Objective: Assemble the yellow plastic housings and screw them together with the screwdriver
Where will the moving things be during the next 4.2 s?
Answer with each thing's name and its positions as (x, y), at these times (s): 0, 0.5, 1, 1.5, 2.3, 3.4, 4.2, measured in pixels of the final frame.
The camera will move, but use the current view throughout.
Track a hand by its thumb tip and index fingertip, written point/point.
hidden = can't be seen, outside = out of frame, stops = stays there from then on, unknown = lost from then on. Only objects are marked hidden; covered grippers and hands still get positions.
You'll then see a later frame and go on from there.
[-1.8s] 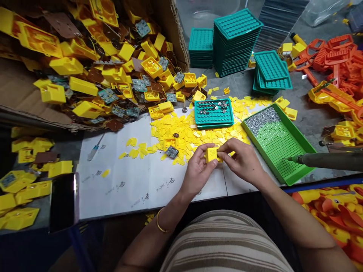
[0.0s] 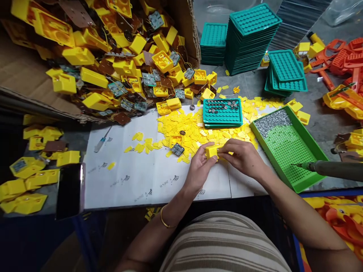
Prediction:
yellow plastic housing: (212, 152) (214, 153) (216, 161) (213, 164) (223, 160) (248, 167) (265, 171)
grey electric screwdriver: (337, 169) (337, 169) (337, 169) (337, 169) (337, 169) hidden outside
flat yellow battery cover: hidden hidden hidden hidden (225, 161) (250, 167) (267, 171)
left hand: (218, 155)/(215, 144) (216, 153)/(216, 144) (218, 161)/(212, 153) (216, 166)/(210, 157) (224, 163)/(223, 152) (250, 160)/(246, 157) (269, 164)/(263, 165)
right hand: (219, 154)/(219, 155) (219, 152)/(215, 145) (221, 166)/(219, 156) (229, 136)/(228, 135) (227, 158)/(221, 158) unknown

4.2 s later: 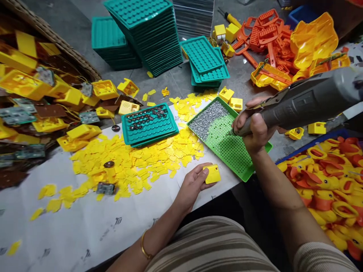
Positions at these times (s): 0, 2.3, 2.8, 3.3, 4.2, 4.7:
yellow plastic housing: (212, 175) (210, 182) outside hidden hidden hidden
yellow plastic housing: (98, 180) (98, 180) (98, 180) (96, 183) (96, 234) (167, 214)
grey electric screwdriver: (298, 106) hidden (234, 177) stops
small circuit board: (105, 189) (105, 189) (105, 189) (105, 189) (88, 213) (159, 200)
flat yellow battery cover: (214, 174) (212, 182) hidden hidden hidden hidden
left hand: (211, 168)/(213, 166) (206, 179)/(209, 176) outside (94, 199)/(106, 170) (84, 222)/(110, 241) (170, 229)/(181, 197)

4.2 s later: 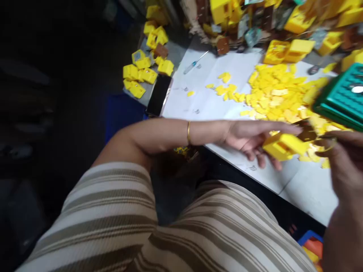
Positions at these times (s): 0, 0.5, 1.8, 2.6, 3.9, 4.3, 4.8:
yellow plastic housing: (284, 146) (278, 177) (283, 166) (285, 166) (270, 175) (277, 173) (283, 175)
small circuit board: (305, 130) (281, 161) (298, 156) (305, 156) (308, 175) (313, 174) (293, 188)
left hand: (300, 133)/(292, 162) (304, 199)/(297, 179) (302, 179)/(296, 159) (304, 181)/(302, 160) (305, 182)/(289, 181) (300, 182)/(298, 173) (302, 175)/(308, 168)
right hand: (318, 150)/(332, 130) (301, 181)/(294, 172) (300, 181)/(299, 175) (297, 180)/(295, 177) (322, 179)/(309, 176) (322, 182)/(325, 174) (302, 195)/(296, 190)

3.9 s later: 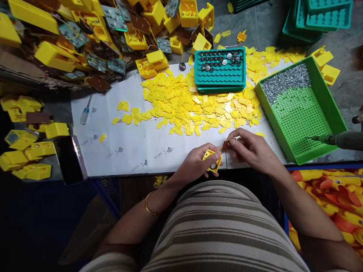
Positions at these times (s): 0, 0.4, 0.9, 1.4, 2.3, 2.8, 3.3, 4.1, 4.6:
yellow plastic housing: (212, 160) (218, 154) (216, 154) (219, 156) (218, 159) (217, 158) (218, 156) (216, 154) (227, 149)
small circuit board: (228, 144) (224, 142) (222, 161) (221, 167) (219, 171) (221, 168) (220, 161) (217, 157) (227, 150)
left hand: (223, 152)/(220, 157) (223, 154)/(224, 146) (213, 151)/(222, 140) (220, 162)/(225, 144) (217, 165)/(223, 146) (219, 166)/(223, 146) (221, 165)/(226, 146) (221, 159)/(224, 144) (229, 150)/(230, 138)
right hand: (229, 143)/(226, 145) (224, 148)/(226, 139) (226, 165)/(218, 165) (231, 171)/(224, 166) (230, 175)/(219, 168) (232, 170)/(222, 168) (232, 164)/(223, 157) (227, 158)/(219, 155) (239, 173)/(238, 147)

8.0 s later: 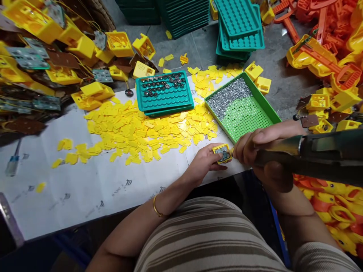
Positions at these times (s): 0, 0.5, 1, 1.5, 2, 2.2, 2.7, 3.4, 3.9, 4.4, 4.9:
yellow plastic housing: (222, 154) (222, 154) (221, 154) (205, 155) (199, 164) (189, 169) (162, 163) (155, 157) (149, 144) (151, 148) (149, 149)
grey electric screwdriver: (312, 155) (324, 152) (336, 150) (322, 140) (299, 146) stops
small circuit board: (222, 154) (222, 154) (221, 154) (205, 155) (200, 165) hidden hidden hidden hidden hidden hidden
left hand: (227, 155)/(228, 147) (228, 154)/(228, 149) (225, 159)/(225, 146) (209, 165)/(211, 144) (189, 158)/(201, 147) (188, 174)/(189, 151) (158, 162)/(166, 150) (151, 154)/(159, 144) (139, 141)/(147, 133) (158, 152)/(147, 143) (154, 153)/(148, 146)

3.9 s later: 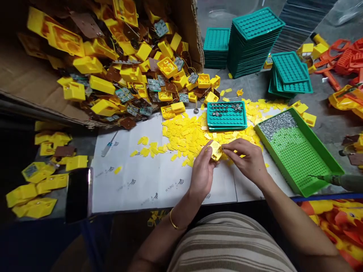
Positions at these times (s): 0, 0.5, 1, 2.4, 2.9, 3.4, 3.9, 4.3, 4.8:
yellow plastic housing: (216, 150) (218, 154) (217, 154) (207, 152) (207, 155) (208, 159) (210, 158) (214, 167) (207, 172)
left hand: (211, 147)/(214, 142) (224, 158)/(214, 150) (223, 158)/(214, 152) (207, 151)/(207, 144) (209, 154)/(206, 148) (213, 158)/(210, 151) (210, 157)/(212, 153) (215, 167)/(210, 160) (210, 173)/(204, 166)
right hand: (224, 150)/(220, 149) (226, 154)/(225, 157) (225, 154)/(223, 155) (215, 149)/(214, 149) (213, 154)/(212, 156) (215, 160)/(215, 162) (217, 160)/(213, 151) (221, 172)/(212, 158) (218, 148)/(217, 142)

